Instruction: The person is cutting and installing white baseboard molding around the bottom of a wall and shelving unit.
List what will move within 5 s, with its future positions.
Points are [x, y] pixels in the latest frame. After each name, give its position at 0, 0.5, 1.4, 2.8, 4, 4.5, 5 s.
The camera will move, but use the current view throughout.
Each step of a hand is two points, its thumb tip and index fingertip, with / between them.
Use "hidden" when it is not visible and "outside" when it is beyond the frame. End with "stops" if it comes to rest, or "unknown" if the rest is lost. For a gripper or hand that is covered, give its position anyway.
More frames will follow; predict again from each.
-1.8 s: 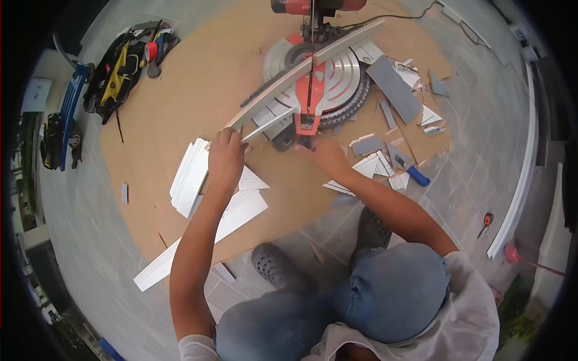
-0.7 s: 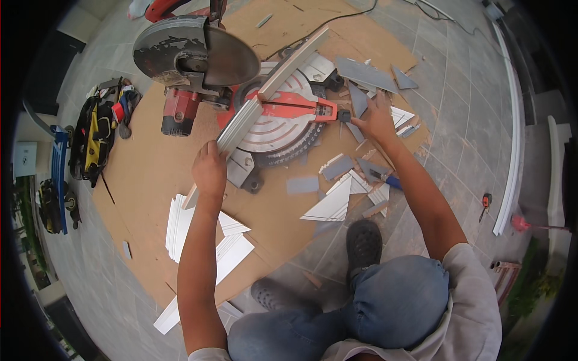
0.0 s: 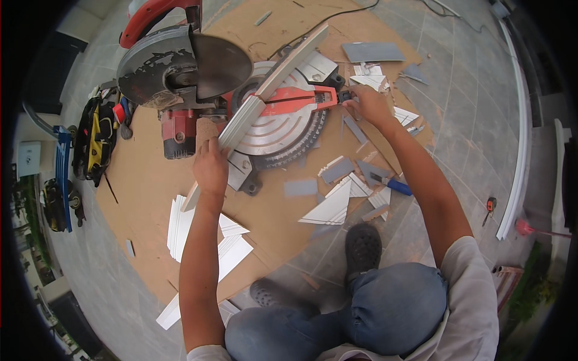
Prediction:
white mitered baseboard piece: [241, 124] [241, 123] [249, 115] [252, 118] [250, 119] [248, 120] [245, 123]
left hand: [225, 151]/[216, 143] [227, 150]/[216, 142] [235, 144]/[225, 127] [238, 145]/[227, 134] [238, 146]/[224, 131] [237, 146]/[224, 138] [234, 147]/[221, 138]
right hand: [346, 106]/[351, 92] [333, 107]/[331, 85] [409, 7]/[398, 1] [132, 25]/[146, 33] unknown

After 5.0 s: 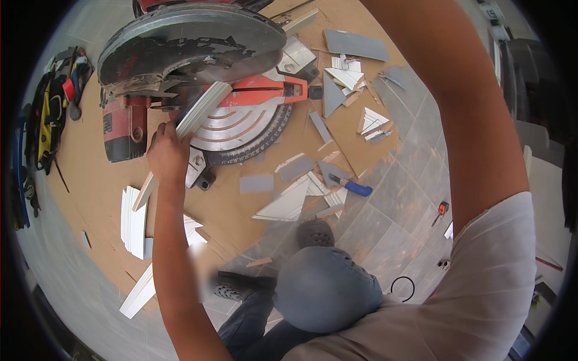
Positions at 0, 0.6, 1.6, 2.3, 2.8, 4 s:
white mitered baseboard piece: [202, 109] [195, 114] [187, 117] [202, 107] [203, 128] [156, 217]
left hand: [188, 136]/[175, 125] [184, 137]/[168, 129] [178, 139]/[162, 138] [189, 134]/[175, 128] [183, 151]/[180, 145] [152, 229]/[142, 222]

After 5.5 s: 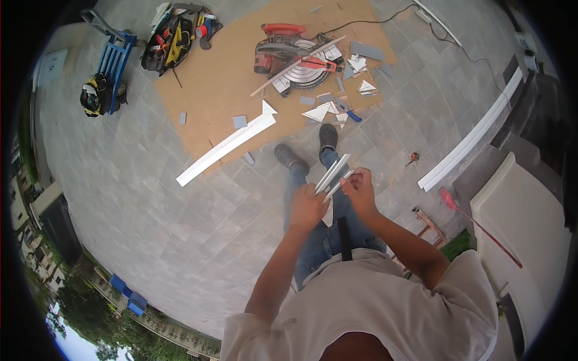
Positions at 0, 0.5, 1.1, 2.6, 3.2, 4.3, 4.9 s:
white mitered baseboard piece: [338, 185] [349, 226] [261, 236] [299, 142] [291, 133] [292, 130] [302, 122]
white mitered baseboard piece: [333, 172] [350, 217] [256, 237] [295, 134] [289, 121] [289, 120] [293, 122]
white mitered baseboard piece: [327, 174] [340, 206] [247, 230] [287, 137] [280, 125] [281, 124] [285, 129]
gray-backed white baseboard piece: [367, 51] [367, 51] [367, 51] [367, 51] [364, 44] [350, 82] [341, 101]
left hand: [326, 201]/[321, 196] [328, 228]/[326, 223] [260, 244]/[250, 240] [295, 159]/[287, 156] [288, 136]/[283, 134] [287, 134]/[277, 131] [324, 108]/[318, 103]
right hand: [340, 182]/[349, 173] [362, 207]/[359, 209] [393, 233]/[392, 232] [396, 125]/[397, 125] [377, 53]/[377, 49] [355, 89]/[351, 86] [352, 99]/[350, 96]

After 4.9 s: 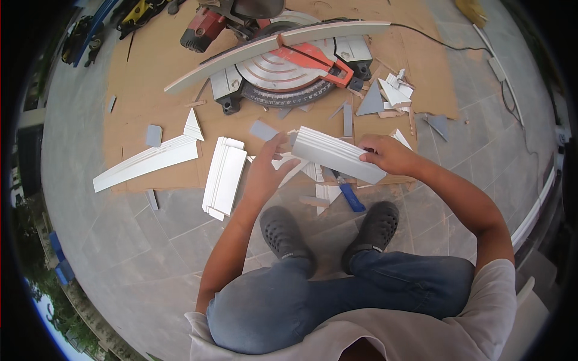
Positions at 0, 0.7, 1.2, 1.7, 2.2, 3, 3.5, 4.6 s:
gray-backed white baseboard piece: [339, 155] [368, 72] [332, 37] [332, 35] [334, 34] [332, 32] [332, 33] [345, 53]
left hand: [294, 158]/[285, 143] [315, 147]/[310, 144] [345, 108]/[344, 113] [360, 86]/[360, 94] [345, 110]/[343, 117] [237, 115]/[238, 121] [240, 110]/[245, 120] [290, 144]/[281, 127]
right hand: [363, 161]/[361, 153] [405, 73]/[401, 64] [365, 34]/[361, 23] [370, 37]/[371, 24] [373, 36]/[371, 21] [371, 35]/[370, 21] [372, 34]/[369, 20] [387, 64]/[387, 56]

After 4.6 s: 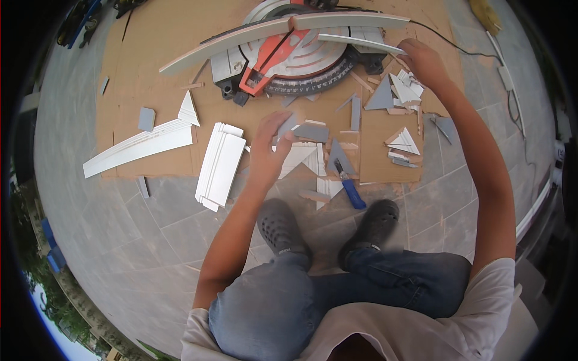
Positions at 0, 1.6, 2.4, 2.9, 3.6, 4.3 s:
white mitered baseboard piece: [225, 170] [307, 128] [354, 120] [339, 134] [324, 161] [326, 166]
white mitered baseboard piece: [218, 152] [218, 152] [224, 151] [281, 160] [303, 180] [306, 181]
gray-backed white baseboard piece: [361, 42] [380, 121] stops
red pencil: hidden hidden [376, 96] [366, 104] [347, 128] [352, 134]
left hand: [295, 135]/[286, 116] [307, 144]/[300, 134] [245, 150]/[215, 137] [293, 167]/[259, 116] [320, 201]/[295, 124] [324, 206]/[307, 133]

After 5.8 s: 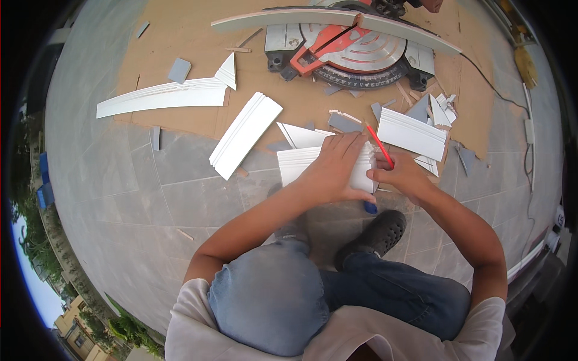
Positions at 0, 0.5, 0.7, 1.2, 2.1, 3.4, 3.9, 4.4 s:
white mitered baseboard piece: [303, 166] [356, 178] [362, 179] [367, 174] hidden hidden hidden hidden
white mitered baseboard piece: [361, 169] [254, 125] [249, 118] [247, 126] hidden hidden hidden hidden
white mitered baseboard piece: [246, 135] [246, 135] [246, 150] [241, 135] hidden hidden hidden hidden
red pencil: [379, 145] [409, 158] [418, 158] [420, 160] hidden hidden hidden hidden
left hand: [371, 195]/[362, 135] [265, 146]/[237, 118] [252, 141]/[229, 116] [251, 151]/[232, 118] unknown
right hand: [370, 173]/[374, 172] [401, 184]/[400, 171] [411, 185]/[408, 174] [415, 186]/[413, 175] unknown

